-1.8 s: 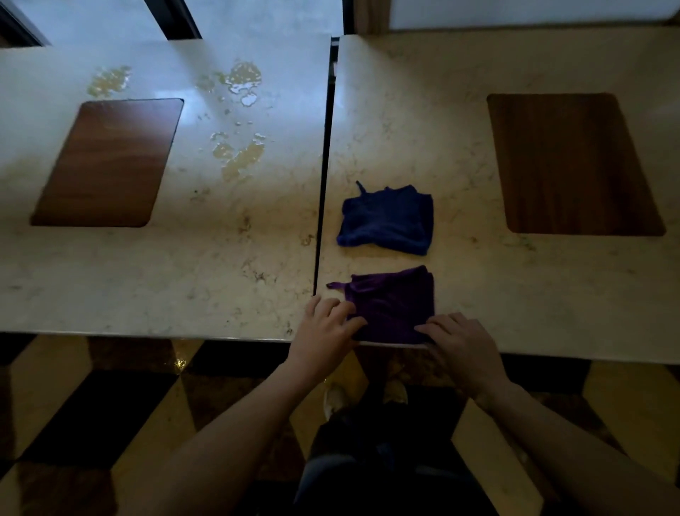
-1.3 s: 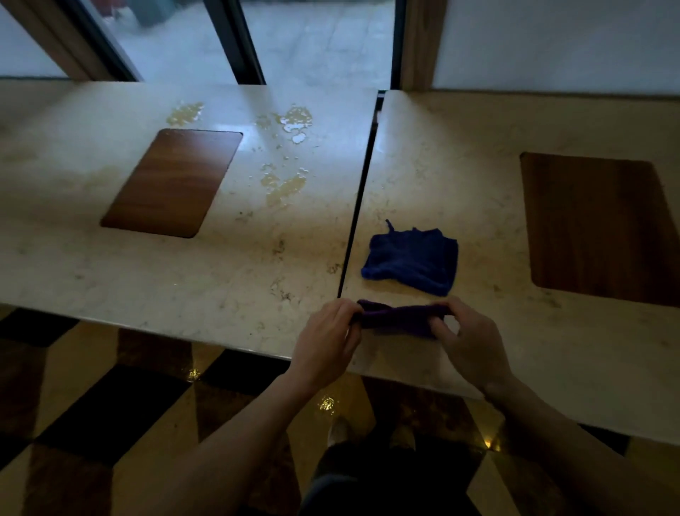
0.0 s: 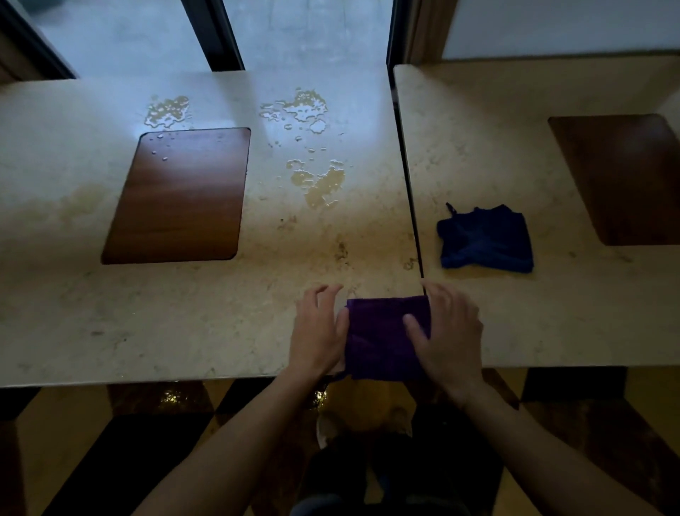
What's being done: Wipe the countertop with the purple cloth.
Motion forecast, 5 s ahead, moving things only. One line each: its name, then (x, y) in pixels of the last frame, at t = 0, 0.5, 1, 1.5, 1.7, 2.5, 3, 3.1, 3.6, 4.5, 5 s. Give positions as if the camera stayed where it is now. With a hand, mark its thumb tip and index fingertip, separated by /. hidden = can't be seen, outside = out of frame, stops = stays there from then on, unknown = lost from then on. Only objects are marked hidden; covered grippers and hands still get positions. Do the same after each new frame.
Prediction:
purple cloth: (388, 338) (377, 323) (360, 220) (362, 111) (362, 81) (322, 144) (326, 315) (318, 331) (280, 256) (283, 81) (265, 155)
left hand: (346, 304)/(340, 283) (289, 247)/(273, 217) (254, 189)/(239, 168) (254, 191)/(239, 172) (254, 192)/(238, 172) (252, 190)/(237, 169) (234, 199)/(231, 182) (231, 202)/(229, 184) (218, 193)/(225, 172) stops
right hand: (407, 315)/(426, 284) (346, 330)/(379, 291) (331, 229)/(363, 199) (336, 107)/(367, 94) (333, 77)/(363, 68) (298, 152)/(314, 130) (300, 316)/(336, 287) (284, 327)/(327, 305) (250, 243)/(297, 228) (260, 86)/(270, 72) (246, 167)/(249, 142)

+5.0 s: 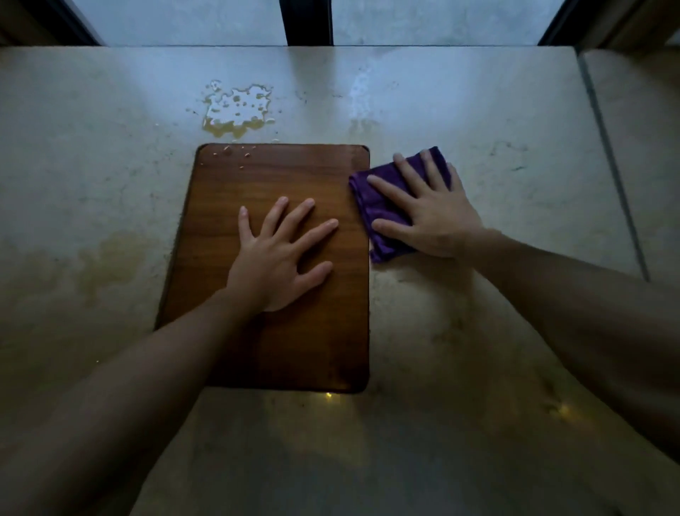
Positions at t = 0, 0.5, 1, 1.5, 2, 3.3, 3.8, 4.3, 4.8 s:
purple cloth: (406, 202) outside (338, 493) (382, 238) (356, 62) outside (277, 320) (340, 98) (262, 106)
left hand: (331, 262)/(334, 216) (286, 323)/(286, 279) (252, 295)/(247, 247) (215, 255)/(214, 217) (214, 259)/(213, 215) (113, 273)/(99, 226) (87, 235)/(77, 200) (91, 246)/(82, 211) (86, 239)/(77, 203)
right hand: (375, 221)/(374, 174) outside/(414, 463) (288, 439)/(370, 423) (338, 198)/(389, 181) (318, 64)/(335, 39) (182, 511)/(258, 478) (240, 279)/(296, 263) (300, 75)/(338, 61) (237, 108)/(223, 84)

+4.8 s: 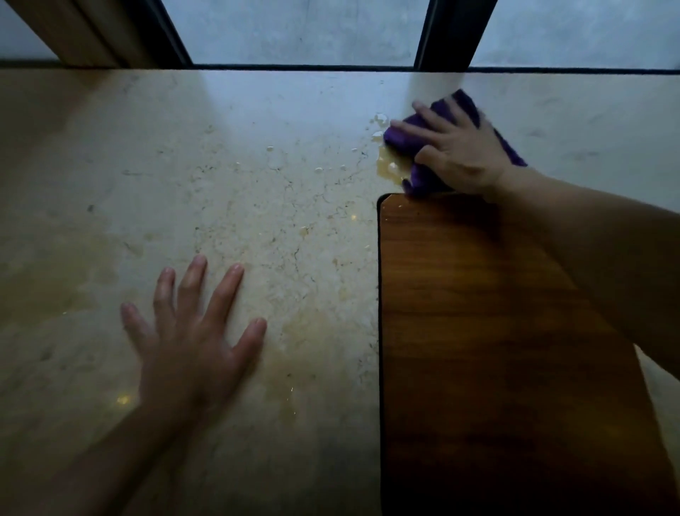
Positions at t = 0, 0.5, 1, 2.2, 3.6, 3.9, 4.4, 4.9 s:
purple cloth: (452, 147) outside outside (387, 96) outside (299, 424) (343, 106) (297, 120)
left hand: (257, 319)/(233, 269) (258, 325)/(234, 272) (251, 325)/(229, 269) (258, 330)/(235, 275) (199, 355)/(212, 284) (191, 355)/(203, 285) (197, 371)/(211, 298) (195, 363)/(207, 292)
right hand: (418, 149)/(397, 120) outside/(452, 459) outside (347, 93)/(347, 69) outside (250, 365)/(294, 327) (298, 88)/(323, 72) (248, 119)/(269, 88)

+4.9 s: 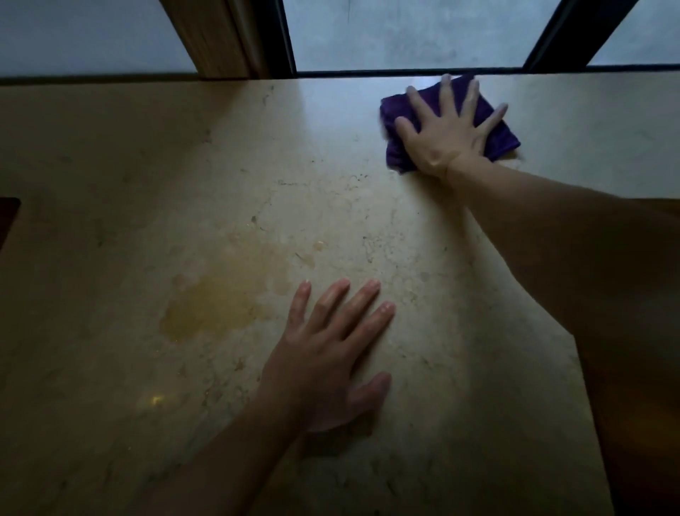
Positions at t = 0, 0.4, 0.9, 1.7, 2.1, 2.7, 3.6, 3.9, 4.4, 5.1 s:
purple cloth: (445, 124) (446, 301) outside (407, 374) (423, 141) (339, 232) outside outside (327, 265) (289, 131)
left hand: (385, 374)/(385, 302) (367, 372)/(355, 340) (179, 400)/(177, 347) (122, 354)/(111, 303) (130, 360)/(116, 307) (121, 357)/(110, 305) (122, 353)/(111, 300) (122, 351)/(108, 300) (128, 357)/(116, 304) (124, 356)/(111, 304)
right hand: (397, 125)/(412, 93) (394, 311)/(399, 258) outside (358, 322)/(421, 313) (375, 122)/(420, 105) (303, 246)/(294, 201) outside (228, 508)/outside (285, 216)/(340, 207) (247, 144)/(250, 110)

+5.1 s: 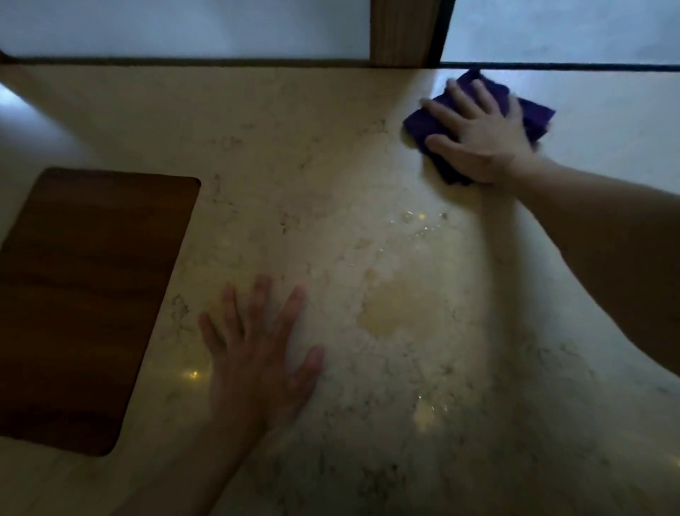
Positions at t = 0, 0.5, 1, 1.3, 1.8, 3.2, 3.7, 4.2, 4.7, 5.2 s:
purple cloth: (476, 126) (460, 333) outside outside (443, 364) (355, 467) outside (356, 380) (400, 115) (343, 191)
left hand: (317, 346)/(295, 291) (317, 344)/(293, 289) (324, 359)/(300, 291) (322, 358)/(298, 289) (316, 347)/(297, 282) (255, 342)/(263, 306) (130, 360)/(130, 318) (140, 321)/(144, 283) (147, 331)/(151, 292) (137, 325)/(142, 285)
right hand: (429, 137)/(428, 102) (404, 358)/(397, 300) outside outside (388, 328)/(436, 298) (299, 472)/(308, 397) outside (311, 337)/(362, 310) (354, 93)/(391, 77) (291, 191)/(308, 155)

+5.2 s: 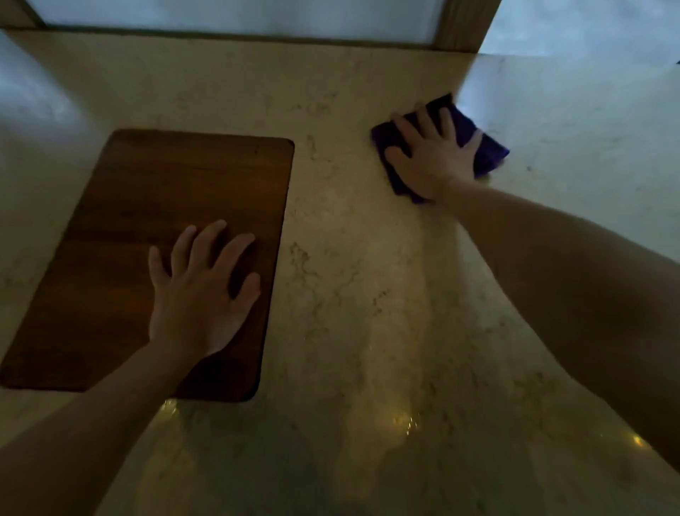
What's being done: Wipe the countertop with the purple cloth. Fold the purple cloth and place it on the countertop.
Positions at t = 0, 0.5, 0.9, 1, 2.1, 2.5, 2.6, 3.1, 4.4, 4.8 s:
purple cloth: (436, 148) (434, 434) outside outside hidden hidden hidden hidden hidden hidden
left hand: (256, 272)/(246, 238) (246, 414)/(234, 359) outside outside unknown
right hand: (389, 147)/(397, 118) (358, 440)/(372, 369) outside outside unknown

